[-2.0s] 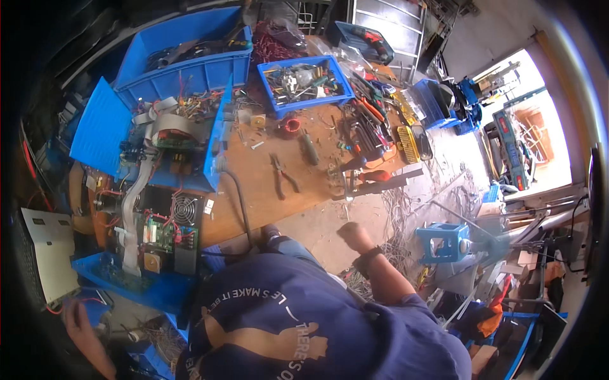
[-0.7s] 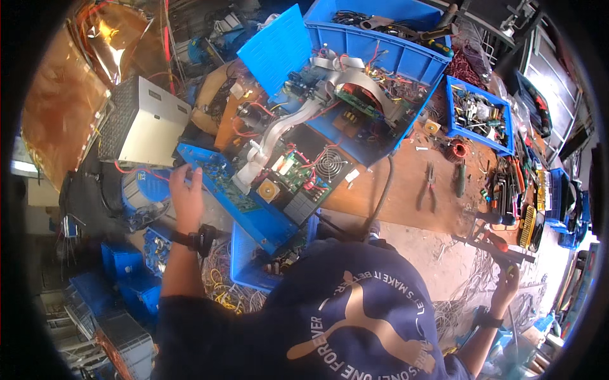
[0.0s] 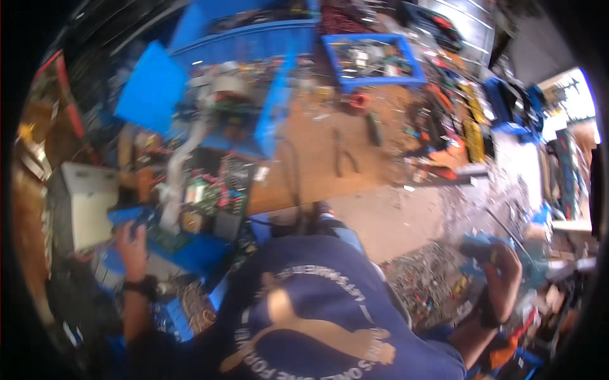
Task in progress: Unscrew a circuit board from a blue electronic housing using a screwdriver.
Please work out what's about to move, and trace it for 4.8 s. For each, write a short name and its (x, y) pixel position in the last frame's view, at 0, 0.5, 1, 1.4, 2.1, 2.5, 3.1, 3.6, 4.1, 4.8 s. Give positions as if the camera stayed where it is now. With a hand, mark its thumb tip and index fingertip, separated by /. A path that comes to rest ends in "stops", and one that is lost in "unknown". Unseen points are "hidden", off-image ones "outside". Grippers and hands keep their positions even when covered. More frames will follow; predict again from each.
green and yellow screwdriver: (495, 255) (254, 191) (216, 221) (213, 232) (213, 236) (206, 236) (212, 250) (208, 250) (209, 252) (209, 244)
left hand: (141, 229)/(133, 223) (156, 234)/(147, 226) (158, 231)/(150, 223) (152, 233)/(150, 225) (152, 235)/(150, 228) (153, 237)/(151, 228) stops
right hand: (487, 267)/(493, 249) (287, 172)/(287, 163) (236, 214)/(240, 206) (236, 233)/(237, 218) (239, 242)/(236, 228) (219, 244)/(210, 229) (223, 261)/(219, 248) (215, 257)/(215, 245) (217, 262)/(218, 246) (215, 249)/(220, 251)

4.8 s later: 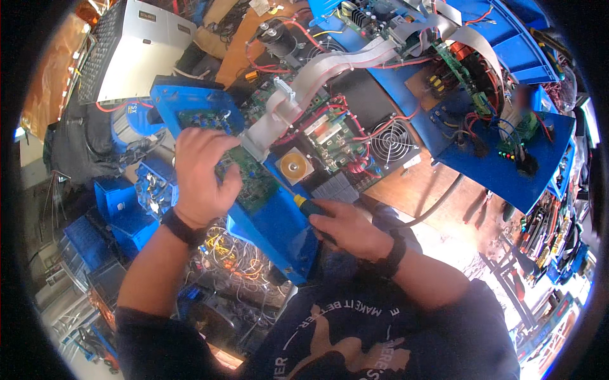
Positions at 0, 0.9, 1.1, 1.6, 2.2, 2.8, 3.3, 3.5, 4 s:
green and yellow screwdriver: (303, 203) (297, 205) (293, 205) (304, 197) (279, 111) hidden hidden hidden hidden
blue housing panel with green circuit board: (244, 177) (244, 176) (244, 177) (245, 175) (242, 164) (241, 159) (250, 183) (254, 209) (240, 166)
left hand: (234, 167)/(236, 143) (228, 169)/(231, 143) (229, 169)/(232, 145) (229, 171)/(230, 145) (229, 174)/(229, 140) (227, 175)/(226, 146) (225, 172)/(228, 149) (222, 174)/(220, 153) (223, 175)/(217, 162)
right hand: (312, 220)/(309, 217) (303, 227)/(310, 209) (297, 221)/(300, 214) (313, 216)/(313, 206) (312, 126)/(306, 101) (258, 91)/(257, 85) (202, 124)/(196, 111) (196, 137)/(187, 124) (215, 114)/(210, 108)

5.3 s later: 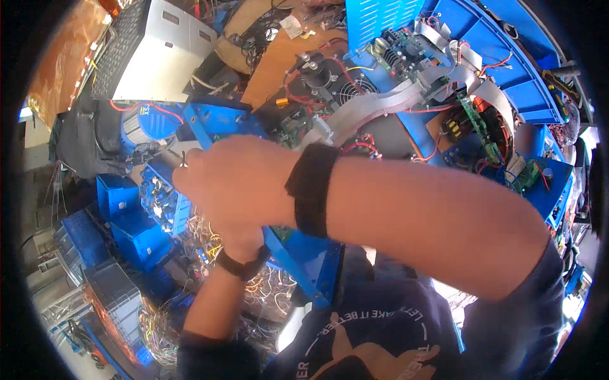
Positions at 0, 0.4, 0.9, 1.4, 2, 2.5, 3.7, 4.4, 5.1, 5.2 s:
blue housing panel with green circuit board: (288, 242) (275, 207) (285, 234) (272, 202) (294, 261) (274, 207) (288, 255) (285, 259) (271, 200) (269, 201)
left hand: (252, 196)/(242, 170) (240, 191)/(226, 167) (239, 189)/(227, 160) (240, 197)/(218, 162) (245, 190)/(216, 161) (237, 192)/(218, 160) (236, 190)/(224, 161) (229, 198)/(216, 174) (235, 187)/(228, 161) (234, 188)/(228, 162)
right hand: (210, 191)/(202, 180) (226, 185)/(225, 181) (226, 186)/(224, 180) (245, 158)/(239, 159) (242, 199)/(232, 185) (235, 170)/(223, 163) (241, 180)/(241, 175) (239, 189)/(234, 174) (291, 156)/(298, 149) (291, 171)/(300, 161)

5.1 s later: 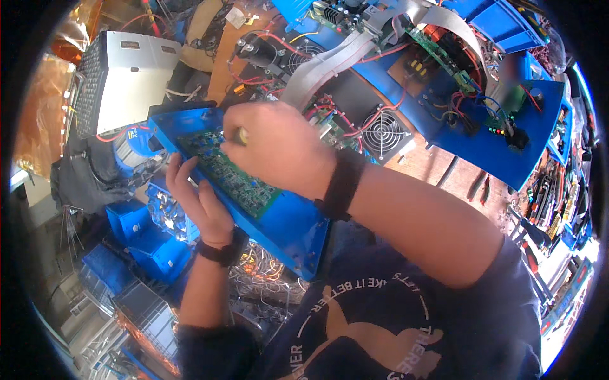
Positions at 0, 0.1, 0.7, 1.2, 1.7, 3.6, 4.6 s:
green and yellow screwdriver: (238, 137) (241, 142) (279, 204) (269, 207) (269, 213) (260, 207) (241, 149)
blue housing panel with green circuit board: (240, 186) (238, 187) (236, 186) (235, 186) (231, 184) stops
left hand: (204, 182)/(193, 160) (203, 183)/(193, 161) (206, 182)/(201, 159) (208, 182)/(201, 158) (209, 183)/(203, 160) stops
right hand: (235, 139)/(242, 132) (235, 153)/(242, 142) (304, 234)/(295, 227) (289, 249)/(282, 242) (289, 255)/(283, 248) (273, 250)/(268, 242) (240, 156)/(235, 146)

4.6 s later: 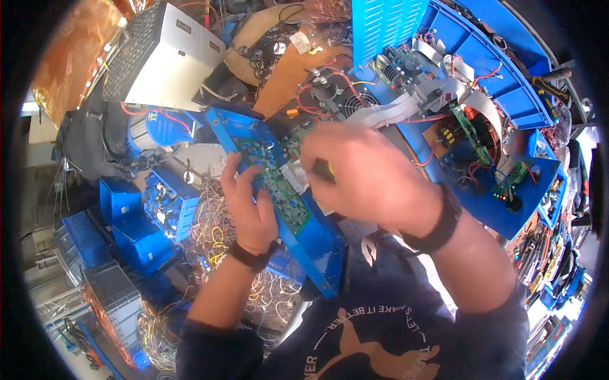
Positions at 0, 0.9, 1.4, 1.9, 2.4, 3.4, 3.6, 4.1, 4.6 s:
green and yellow screwdriver: (321, 168) hidden hidden hidden (297, 161) (317, 200) (329, 155) (336, 177) (332, 160)
blue housing panel with green circuit board: (277, 194) (294, 237) (279, 197) (298, 234) (276, 196) (280, 196) stops
left hand: (259, 192)/(257, 168) (270, 188)/(256, 163) (264, 187)/(242, 157) (262, 190)/(244, 159) (261, 191)/(247, 158) stops
right hand: (317, 174)/(316, 164) (255, 191)/(252, 182) (276, 160)/(269, 150) (268, 193)/(264, 184) (294, 165)/(294, 156) (322, 205)/(325, 199) (345, 155)/(344, 145) (332, 180)/(335, 173) (337, 165)/(335, 154)

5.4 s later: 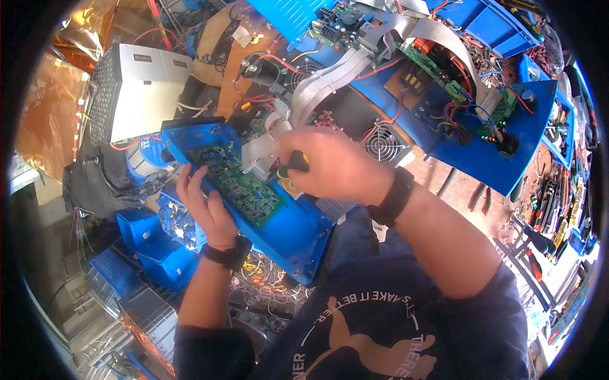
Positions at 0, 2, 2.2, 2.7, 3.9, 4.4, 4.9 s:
green and yellow screwdriver: (289, 167) (297, 204) (295, 201) (291, 211) (302, 205) (295, 186) (278, 196)
right hand: (297, 169)/(292, 161) (315, 232)/(304, 221) (312, 223)/(302, 209) (308, 247)/(303, 236) (323, 234)/(311, 226) (304, 189)/(296, 186) (286, 212)/(281, 203)

